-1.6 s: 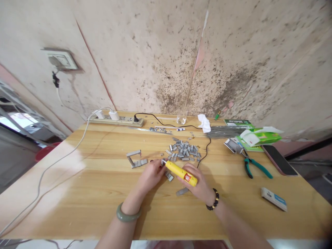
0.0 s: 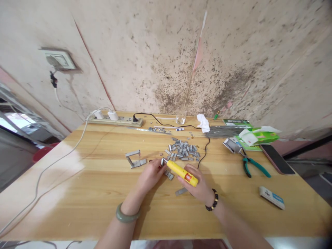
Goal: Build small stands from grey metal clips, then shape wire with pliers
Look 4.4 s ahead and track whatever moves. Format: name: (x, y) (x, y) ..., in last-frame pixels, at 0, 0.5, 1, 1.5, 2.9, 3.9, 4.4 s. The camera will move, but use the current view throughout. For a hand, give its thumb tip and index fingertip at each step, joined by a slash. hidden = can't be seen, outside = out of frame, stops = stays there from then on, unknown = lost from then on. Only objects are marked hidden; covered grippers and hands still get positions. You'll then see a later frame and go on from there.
yellow hot glue gun: (183, 174) (182, 173) (183, 173) (186, 173) (218, 178) (218, 181) (218, 181)
flat grey metal clip strip: (182, 192) (182, 192) (182, 192) (182, 192) (182, 192) (172, 162) (167, 162)
left hand: (167, 166)/(167, 165) (166, 165)/(166, 166) (166, 165)/(165, 168) (167, 165)/(165, 167) (169, 168)/(166, 164) (166, 166)/(164, 156) (166, 167)/(164, 160)
right hand: (179, 177)/(186, 181) (179, 177)/(184, 181) (178, 176)/(185, 180) (181, 177)/(184, 176) (225, 184)/(218, 171) (177, 164)/(175, 164) (170, 164)/(168, 162)

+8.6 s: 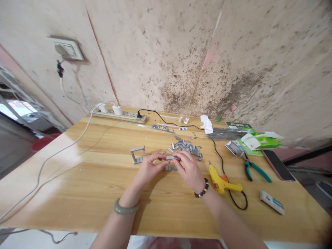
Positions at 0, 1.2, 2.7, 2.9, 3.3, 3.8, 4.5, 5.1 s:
right hand: (175, 159)/(171, 157) (174, 160)/(172, 152) (176, 162)/(177, 150) (176, 162)/(177, 151) (177, 161)/(176, 152) stops

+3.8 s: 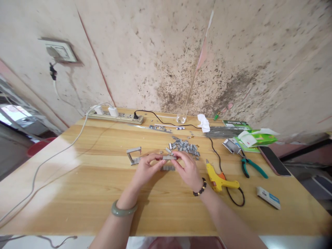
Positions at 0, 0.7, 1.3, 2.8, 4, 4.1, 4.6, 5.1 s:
right hand: (174, 160)/(171, 154) (174, 160)/(171, 154) (174, 160)/(172, 154) (174, 160)/(172, 153) (179, 158)/(173, 152) stops

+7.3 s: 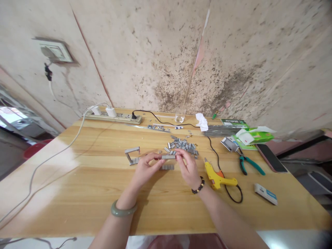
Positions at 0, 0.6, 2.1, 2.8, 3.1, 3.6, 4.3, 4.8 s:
grey metal clip stand: (165, 163) (165, 163) (165, 163) (161, 157) (160, 156) (159, 152) (85, 162) (101, 189)
flat grey metal clip strip: (168, 157) (168, 157) (167, 157) (160, 149) (158, 148) (154, 144) (49, 160) (89, 181)
left hand: (163, 160)/(163, 159) (163, 161)/(163, 159) (165, 168)/(165, 165) (164, 163)/(162, 162) (164, 161)/(161, 159) (166, 158)/(162, 155) (98, 164)/(95, 159) (109, 195)/(105, 190)
right hand: (178, 156)/(174, 150) (178, 156)/(174, 150) (174, 166)/(171, 163) (171, 166)/(168, 164) (164, 189)/(162, 188) (161, 214)/(160, 215) (184, 165)/(185, 166) (175, 167)/(176, 166)

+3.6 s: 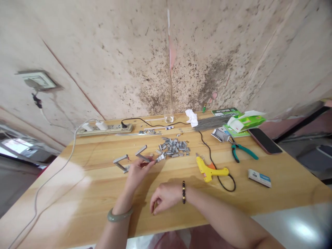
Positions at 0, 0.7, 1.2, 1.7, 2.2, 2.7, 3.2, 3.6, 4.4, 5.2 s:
grey metal clip stand: (148, 156) (72, 180) (95, 201) (118, 184) stops
grey metal clip stand: (122, 165) (122, 165) (122, 165) (122, 165) (122, 165) (122, 165) (122, 159) (120, 146) (122, 143) (122, 143)
flat grey metal clip strip: (142, 150) (37, 184) (81, 196) (111, 178) stops
left hand: (155, 161)/(152, 159) (85, 180)/(84, 175) (103, 205)/(100, 201) (121, 186)/(120, 184) (114, 192)/(118, 186) (124, 177)/(124, 172) (124, 163)/(123, 161) (122, 151)/(122, 148) (116, 152)/(114, 148) (118, 187)/(119, 183)
right hand: (155, 215)/(154, 216) (169, 165)/(172, 166) (163, 168)/(164, 167) (161, 171)/(162, 170) (159, 177)/(158, 178) (159, 178)/(156, 181) stops

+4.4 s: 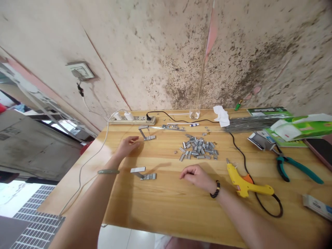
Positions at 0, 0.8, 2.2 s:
grey metal clip stand: (143, 174) (143, 174) (138, 152)
flat grey metal clip strip: (138, 169) (139, 168) (134, 144)
left hand: (141, 143)/(139, 138) (143, 178)/(144, 173) (137, 158)/(135, 151)

